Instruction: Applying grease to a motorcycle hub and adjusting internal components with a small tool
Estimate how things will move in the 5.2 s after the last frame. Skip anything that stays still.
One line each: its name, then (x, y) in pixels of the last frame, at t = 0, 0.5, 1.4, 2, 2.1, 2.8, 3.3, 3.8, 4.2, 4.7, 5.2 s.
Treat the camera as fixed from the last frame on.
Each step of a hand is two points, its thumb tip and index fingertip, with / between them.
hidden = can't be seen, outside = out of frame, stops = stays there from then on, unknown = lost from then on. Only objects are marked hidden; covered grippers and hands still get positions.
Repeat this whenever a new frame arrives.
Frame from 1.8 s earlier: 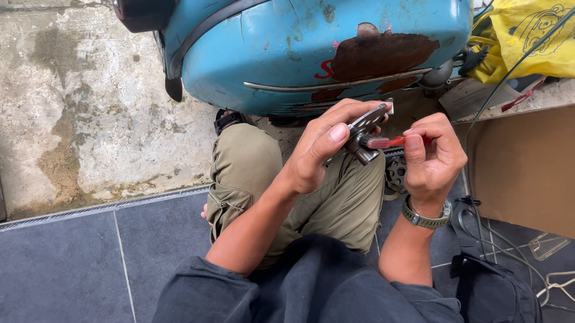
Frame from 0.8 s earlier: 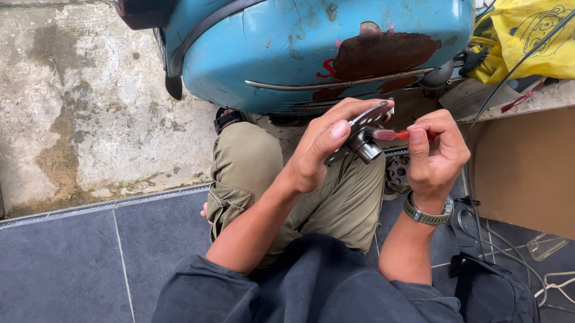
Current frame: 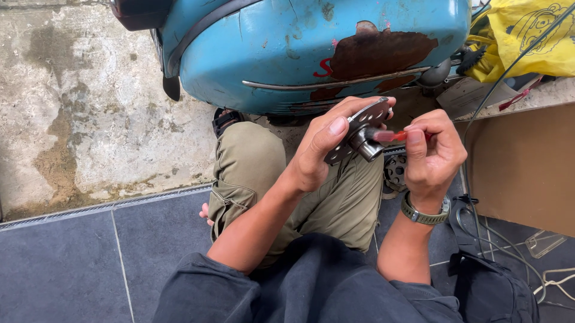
perforated metal hub plate: (359, 133) (371, 132) (363, 131) (360, 131) (359, 131) (358, 130) (357, 129) (354, 127) stops
red toothbrush: (401, 136) (411, 137) (404, 135) (403, 134) (405, 131) (403, 134) (399, 131) (398, 127) (398, 129) (395, 130) (392, 129)
left hand: (344, 123)/(388, 102) (357, 118)/(400, 102) (346, 116)/(392, 100) (343, 118)/(388, 101) (343, 119)/(389, 101) (341, 116)/(388, 99) (337, 113)/(387, 100) (333, 108)/(387, 94) (331, 108)/(388, 95) (333, 115)/(386, 97) (328, 114)/(381, 93)
right hand: (413, 126)/(409, 134) (425, 129)/(421, 135) (418, 127)/(414, 133) (418, 126)/(413, 133) (419, 123)/(415, 131) (417, 126)/(414, 132) (413, 122)/(411, 130) (414, 121)/(411, 129) (412, 122)/(410, 129) (406, 124)/(403, 130) (402, 123)/(397, 131)

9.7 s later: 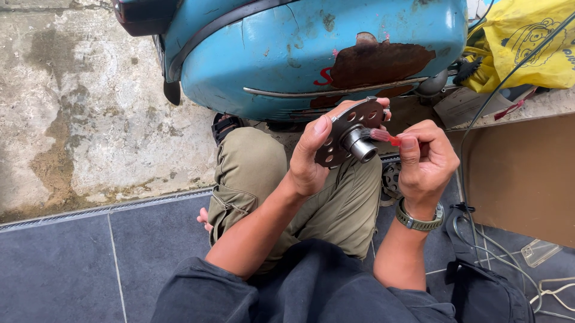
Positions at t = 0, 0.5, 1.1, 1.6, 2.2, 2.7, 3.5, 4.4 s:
left hand: (328, 122)/(380, 102) (327, 123)/(379, 103) (323, 116)/(377, 97) (330, 122)/(378, 100) (337, 131)/(382, 109) (334, 129)/(378, 109) (329, 128)/(376, 108) (334, 128)/(378, 108)

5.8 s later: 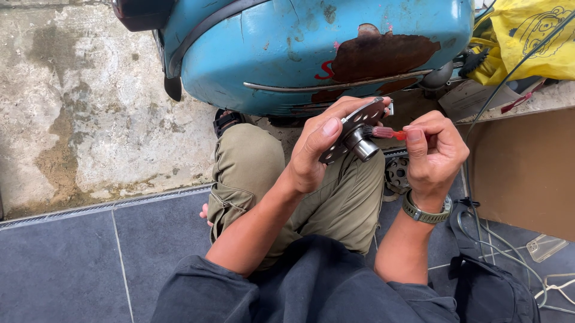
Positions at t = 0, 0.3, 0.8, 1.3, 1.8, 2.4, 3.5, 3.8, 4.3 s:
left hand: (336, 123)/(381, 102) (335, 123)/(381, 102) (334, 123)/(382, 102) (330, 112)/(383, 99) (332, 113)/(383, 113) (330, 115)/(382, 99) stops

